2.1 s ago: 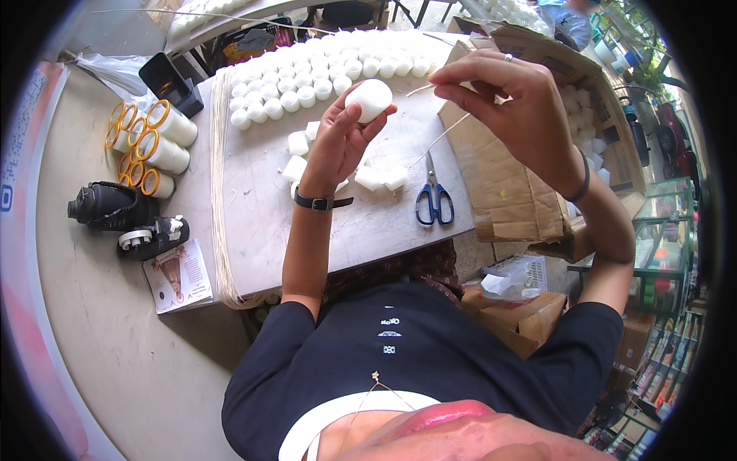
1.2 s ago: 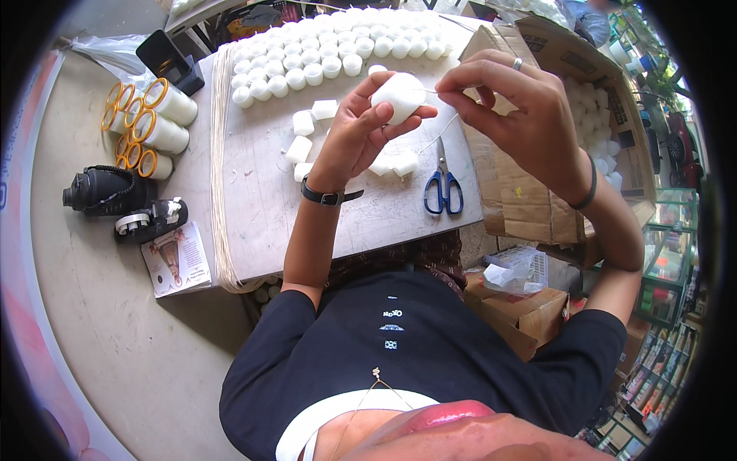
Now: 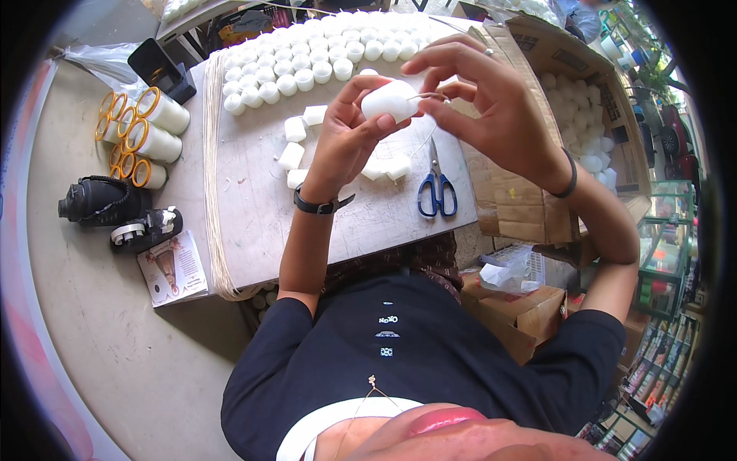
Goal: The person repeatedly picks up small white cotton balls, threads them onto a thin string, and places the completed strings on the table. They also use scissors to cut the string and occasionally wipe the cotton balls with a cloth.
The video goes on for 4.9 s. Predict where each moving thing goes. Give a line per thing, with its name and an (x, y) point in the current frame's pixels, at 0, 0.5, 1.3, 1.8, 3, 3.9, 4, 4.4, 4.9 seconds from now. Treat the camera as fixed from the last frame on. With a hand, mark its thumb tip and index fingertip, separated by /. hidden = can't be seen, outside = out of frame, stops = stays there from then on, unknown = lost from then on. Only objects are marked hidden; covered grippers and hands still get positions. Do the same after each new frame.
small white candle: (390, 103) (404, 99) (410, 139) (386, 140) stops
thin white wick string: (428, 97) (367, 102) (420, 85) (454, 77) (378, 118) (377, 104) (383, 97) (383, 107) (369, 117)
left hand: (387, 119)/(388, 77) (420, 116)/(340, 45) (407, 148)/(415, 92) (411, 118)/(435, 113) (369, 129)/(373, 112) (391, 120)/(381, 112) (390, 111)/(380, 101) (376, 106)/(370, 100) (369, 118)/(361, 111)

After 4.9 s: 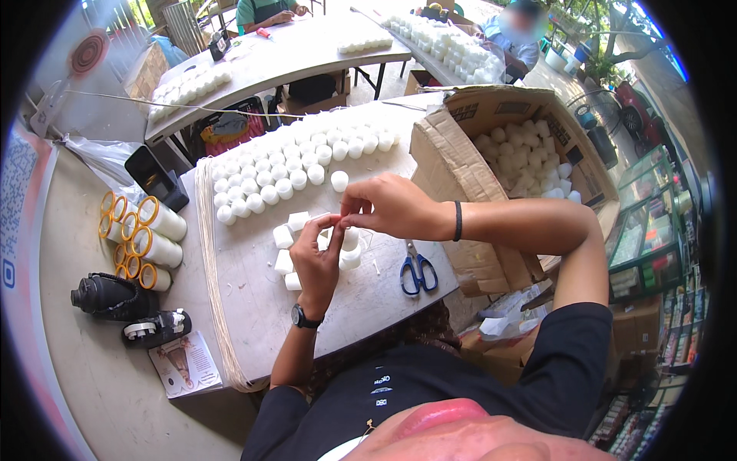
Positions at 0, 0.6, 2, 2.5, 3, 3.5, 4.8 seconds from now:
small white candle: (340, 181) (340, 181) (340, 181) (340, 181) (340, 181) (340, 181) (305, 186)
thin white wick string: (343, 222) (353, 227) (358, 197) (362, 197) (362, 195) (380, 173) (361, 195)
left hand: (344, 223)/(336, 217) (344, 227)/(340, 218) (359, 240)/(359, 232) (364, 240)/(360, 226) (360, 237)/(358, 227) (376, 221)/(373, 216) (295, 191)/(296, 174)
right hand: (346, 224)/(351, 215) (343, 207)/(353, 229) (375, 91)/(363, 113) (370, 83)/(359, 102) (376, 69)/(363, 87) (385, 58)/(370, 81) (337, 166)/(327, 157)

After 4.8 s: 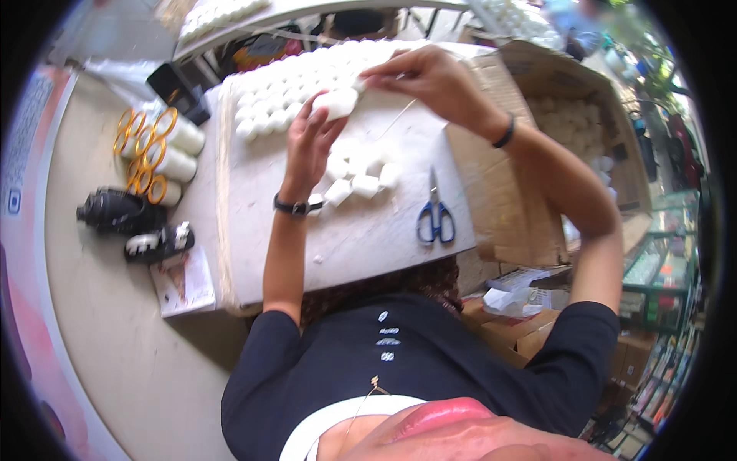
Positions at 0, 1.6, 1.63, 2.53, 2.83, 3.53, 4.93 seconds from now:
small white candle: (335, 105) (340, 130) stops
thin white wick string: (394, 120) hidden hidden hidden hidden hidden (374, 113)
left hand: (323, 108)/(328, 92) (328, 135)/(334, 114) (328, 135)/(334, 114) (328, 135)/(332, 115) (328, 136)/(332, 114) (332, 136)/(336, 115) (330, 132)/(341, 110)
right hand: (373, 84)/(363, 75) (360, 124)/(366, 114) (360, 124)/(365, 115) (364, 117)/(350, 99) (362, 124)/(350, 99) (358, 125)/(350, 103) (361, 120)/(362, 110)

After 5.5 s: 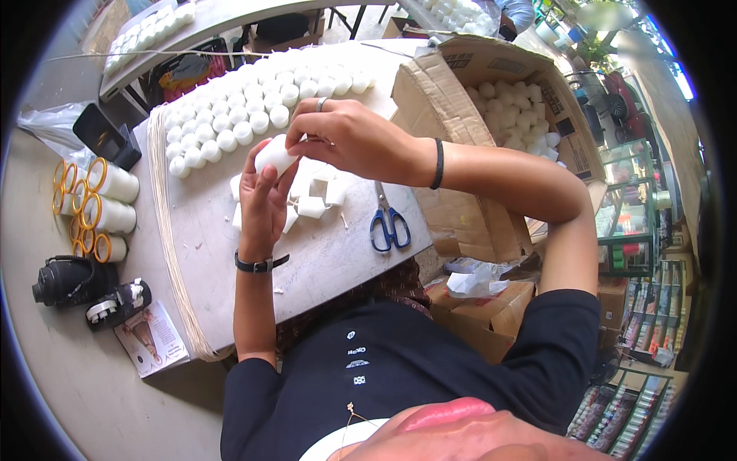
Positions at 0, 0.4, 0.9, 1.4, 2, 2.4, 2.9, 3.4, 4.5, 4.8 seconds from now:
small white candle: (276, 157) (286, 154) (298, 160) (293, 159) (294, 148) (268, 156) (279, 152) (258, 190) (272, 209) (273, 210)
thin white wick string: (330, 159) (341, 171) (344, 178) (357, 171) (335, 166) (299, 179) (300, 173) (279, 159) (282, 179) (283, 179)
blue-handled scissors: (386, 218) (386, 218) (386, 218) (386, 218) (386, 218) (386, 218) (382, 210) (350, 232) (319, 280) (315, 277)
left hand: (268, 165)/(271, 140) (304, 167)/(272, 135) (320, 172)/(287, 145) (313, 168)/(277, 139) (306, 166)/(301, 132) (277, 157)/(272, 135) (269, 156)/(288, 135) (290, 189)/(278, 175) (292, 195)/(278, 195) (294, 197)/(281, 197)
right hand: (294, 152)/(297, 142) (311, 147)/(310, 141) (317, 156)/(308, 154) (331, 140)/(334, 137) (316, 138)/(309, 126) (412, 302)/(402, 276) (379, 221)/(395, 206) (343, 237)/(353, 224) (304, 263)/(300, 269) (300, 257)/(296, 266)

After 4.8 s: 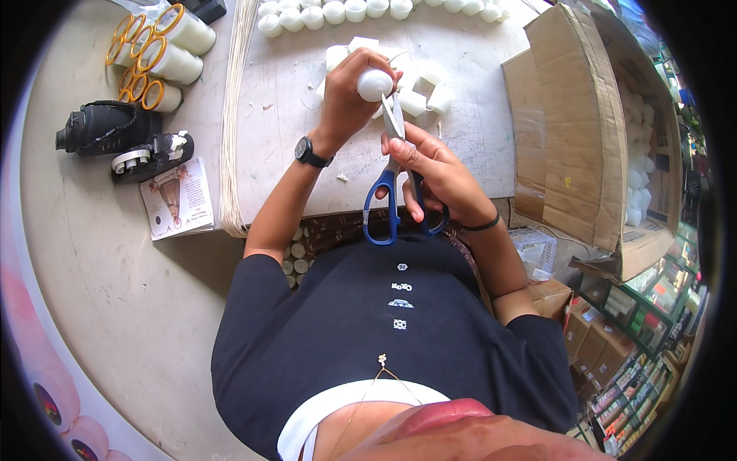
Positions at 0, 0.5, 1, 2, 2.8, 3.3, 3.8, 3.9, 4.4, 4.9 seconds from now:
small white candle: (374, 85) (377, 88) (386, 101) (343, 67) (339, 63) (357, 60) (360, 58) (358, 55) (363, 57) (364, 59)
thin white wick string: (397, 58) (401, 66) (389, 53) (362, 29) (418, 117) (380, 63) (381, 63) (394, 74) stops
blue-handled scissors: (400, 171) (401, 170) (420, 138) (476, 155) stops
left hand: (402, 81)/(389, 74) (400, 83)/(391, 77) (380, 94)/(388, 86) (375, 58)/(362, 54) (307, 45)/(363, 63) (309, 47)/(376, 53) (315, 48)/(376, 46) (320, 49)/(383, 49) (325, 48)/(389, 53) (327, 50)/(390, 54)
right hand: (396, 139)/(383, 151) (397, 141)/(387, 150) (413, 144)/(426, 143) (475, 136)/(482, 133) (414, 71)/(410, 59) (380, 77)/(384, 68) (382, 76)/(386, 68) (379, 75)/(388, 59) (384, 73)/(394, 60) (385, 74)/(400, 53)

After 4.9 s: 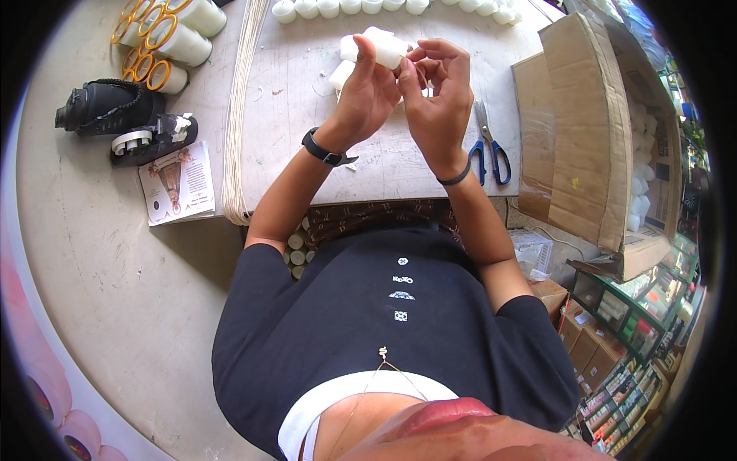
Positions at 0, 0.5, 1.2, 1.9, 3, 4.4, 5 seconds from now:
small white candle: (385, 48) (388, 49) (385, 47) (391, 55) (450, 64) hidden hidden
thin white wick string: (418, 67) (415, 62) (408, 62) (411, 93) hidden (368, 102) (408, 87)
left hand: (350, 36)/(410, 46) (355, 39)/(408, 43) (352, 40)/(405, 43) (401, 59)/(403, 47) (444, 35)/(470, 24) (411, 102)/(335, 23) (398, 95)/(326, 36)
right hand: (405, 65)/(422, 45) (410, 67)/(433, 45) (406, 65)/(440, 42) (424, 73)/(438, 56) unknown

